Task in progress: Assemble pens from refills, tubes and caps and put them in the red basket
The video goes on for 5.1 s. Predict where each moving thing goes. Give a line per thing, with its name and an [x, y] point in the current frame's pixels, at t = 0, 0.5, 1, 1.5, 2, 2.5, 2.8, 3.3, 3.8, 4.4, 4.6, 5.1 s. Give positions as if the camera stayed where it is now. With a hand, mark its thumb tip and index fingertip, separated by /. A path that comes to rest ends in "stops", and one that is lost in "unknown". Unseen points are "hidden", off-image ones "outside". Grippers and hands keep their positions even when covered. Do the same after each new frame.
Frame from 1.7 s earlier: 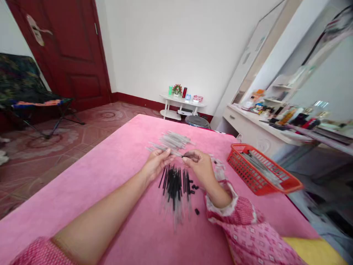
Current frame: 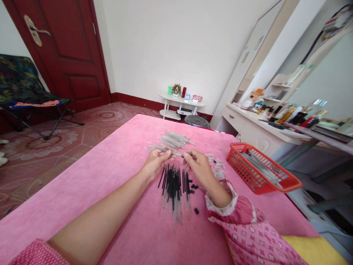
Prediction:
small black end plug: [183, 155] [183, 156] [182, 156] [182, 157] [182, 157] [181, 158] [181, 158] [181, 159] [180, 160] [180, 159] [180, 160] [168, 167]
clear pen cap: hidden hidden hidden hidden hidden hidden [203, 168] [198, 173] [192, 177] [196, 177] [197, 177] [197, 168]
right hand: [184, 154]/[184, 160] [184, 156]/[184, 163] [183, 156]/[184, 162] [188, 156]/[188, 159] [212, 168]/[210, 166] [210, 169]/[207, 166] [209, 169]/[205, 165] [205, 174]/[203, 172] [193, 181]/[191, 175] [195, 192]/[192, 193] [204, 182]/[201, 182] [201, 172]/[195, 170]

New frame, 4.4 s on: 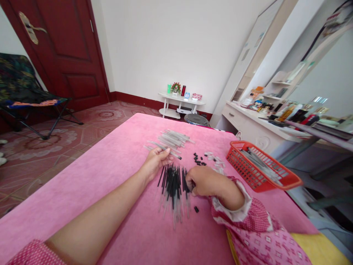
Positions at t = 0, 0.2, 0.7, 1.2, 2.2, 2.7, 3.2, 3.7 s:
clear pen tube: [168, 151] [168, 151] [167, 151] [177, 152] [184, 155] [184, 156] [184, 156] [182, 157]
small black end plug: [180, 158] [180, 158] [167, 165] hidden hidden hidden hidden hidden
clear pen cap: [196, 175] [197, 175] [197, 166] [198, 144] [194, 150] [194, 151] [193, 153] [191, 155]
left hand: [171, 150]/[171, 151] [171, 150]/[171, 151] [170, 148]/[174, 149] [176, 152]/[181, 156] [178, 156]/[180, 163] [181, 158]/[183, 162] stops
right hand: [195, 191]/[192, 191] [204, 180]/[201, 180] [201, 170]/[194, 168] [205, 142]/[203, 142] [192, 151]/[192, 151] [193, 151]/[193, 154] [194, 149]/[196, 157] [189, 152]/[192, 156]

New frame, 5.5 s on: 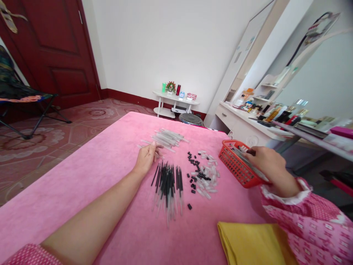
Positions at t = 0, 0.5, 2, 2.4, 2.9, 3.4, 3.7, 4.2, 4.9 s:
black ink refill: hidden [154, 177] [154, 177] [152, 179] [172, 152] [183, 144] [184, 143] [173, 145] hidden
left hand: [156, 143]/[164, 150] [148, 153]/[156, 149] [155, 150]/[159, 147] [156, 151]/[161, 147] [157, 148]/[162, 145] [158, 148]/[163, 146] [159, 149]/[164, 146] [161, 149]/[166, 147] [159, 147]/[163, 144]
right hand: [243, 152]/[247, 153] [181, 159]/[180, 158] [161, 182]/[159, 182] [151, 190]/[148, 194] [183, 151]/[181, 145] [196, 143]/[197, 140] [198, 143]/[200, 139] [189, 144]/[187, 140] [192, 163]/[192, 159]

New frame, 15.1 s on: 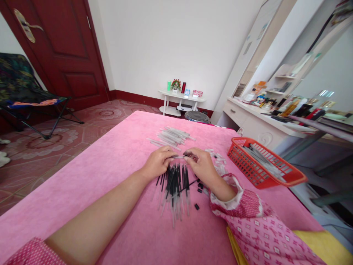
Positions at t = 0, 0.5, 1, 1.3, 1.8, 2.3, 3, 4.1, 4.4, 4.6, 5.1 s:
right hand: [187, 158]/[183, 156] [187, 158]/[183, 157] [187, 158]/[183, 156] [190, 155]/[187, 152] [189, 156]/[186, 153] [188, 157]/[184, 154] [187, 156]/[184, 156] [186, 154]/[187, 162] [186, 156]/[185, 158] stops

